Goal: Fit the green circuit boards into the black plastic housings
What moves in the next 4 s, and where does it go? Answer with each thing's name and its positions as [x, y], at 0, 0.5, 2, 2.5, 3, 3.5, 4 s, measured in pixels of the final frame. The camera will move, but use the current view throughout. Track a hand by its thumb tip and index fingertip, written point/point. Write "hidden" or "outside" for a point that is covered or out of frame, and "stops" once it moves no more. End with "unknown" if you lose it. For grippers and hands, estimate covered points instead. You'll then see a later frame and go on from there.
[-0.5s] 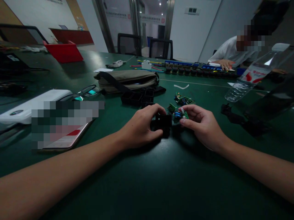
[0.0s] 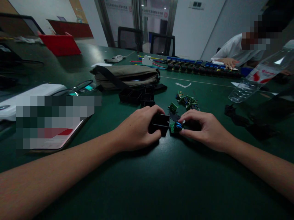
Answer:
flat black slotted cover plate: hidden hidden [183, 145] [183, 137] [182, 135] stops
left hand: [161, 131]/[165, 117] [165, 133]/[171, 116] [184, 142]/[174, 153] [185, 137]/[176, 153] [181, 136]/[172, 154] [173, 139]/[172, 155] [174, 137]/[173, 151]
right hand: [180, 133]/[178, 125] [192, 121]/[174, 116] [184, 135]/[185, 124] [187, 133]/[189, 148] [190, 140]/[193, 147] [189, 136]/[191, 145] [189, 136]/[191, 144]

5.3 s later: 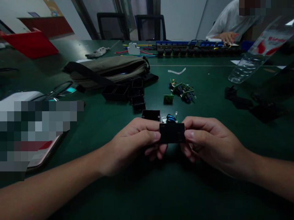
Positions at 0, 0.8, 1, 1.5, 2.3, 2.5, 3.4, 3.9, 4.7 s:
left hand: [164, 138]/[167, 154] [163, 139]/[168, 154] [163, 140]/[168, 154] [163, 138]/[167, 153] [163, 140]/[164, 156] [164, 139]/[165, 153] [163, 140]/[165, 154] [165, 139]/[152, 152] [166, 136]/[158, 151]

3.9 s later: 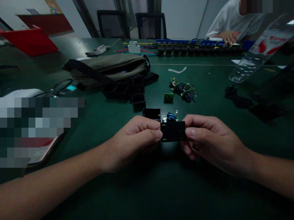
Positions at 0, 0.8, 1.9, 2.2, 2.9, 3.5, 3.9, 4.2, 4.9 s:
flat black slotted cover plate: [173, 131] [174, 130] [173, 130] [173, 129] [173, 129] [173, 128] [174, 129] [175, 125] [174, 128]
left hand: [166, 137]/[153, 149] [167, 134]/[158, 149] [165, 134]/[155, 146] [166, 135]/[157, 145] [167, 133]/[155, 144] [166, 132]/[156, 143] [167, 132]/[159, 143] [167, 127]/[167, 149] [165, 132]/[164, 146]
right hand: [183, 131]/[184, 138] [182, 131]/[185, 138] [182, 130]/[186, 138] [182, 130]/[185, 138] [183, 129]/[186, 139] [182, 129]/[185, 135] [182, 130]/[179, 130] [183, 129]/[180, 128] [185, 131]/[183, 126]

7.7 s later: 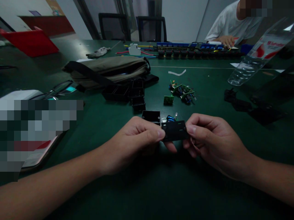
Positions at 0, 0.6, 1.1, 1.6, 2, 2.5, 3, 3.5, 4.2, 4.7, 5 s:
left hand: [167, 132]/[173, 154] [166, 133]/[172, 155] [167, 132]/[172, 148] [167, 132]/[161, 135] [168, 134]/[161, 136] [168, 134]/[161, 137] [168, 132]/[161, 137] [170, 135]/[163, 137] [172, 136]/[162, 136] [170, 135]/[161, 139] [169, 137]/[161, 140]
right hand: [185, 127]/[188, 138] [185, 126]/[186, 134] [185, 129]/[189, 138] [185, 129]/[189, 138] [184, 129]/[189, 138] [183, 131]/[189, 139] [182, 132]/[188, 140] [182, 132]/[188, 141] [183, 130]/[187, 138] stops

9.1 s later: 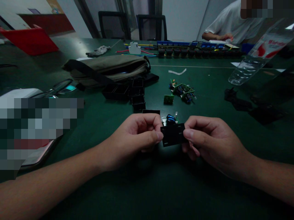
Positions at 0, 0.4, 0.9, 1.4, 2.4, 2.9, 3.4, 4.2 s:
left hand: [169, 136]/[157, 137] [170, 141]/[158, 142] [170, 143]/[160, 145] [168, 137]/[158, 139] [167, 135]/[159, 134] [169, 138]/[161, 138] [171, 140]/[158, 144] [173, 136]/[162, 136]
right hand: [181, 132]/[186, 140] [181, 131]/[183, 142] [179, 139]/[184, 142] [182, 136]/[190, 145] [183, 134]/[185, 137] [183, 133]/[184, 138] [183, 133]/[184, 138] [182, 138]/[190, 148]

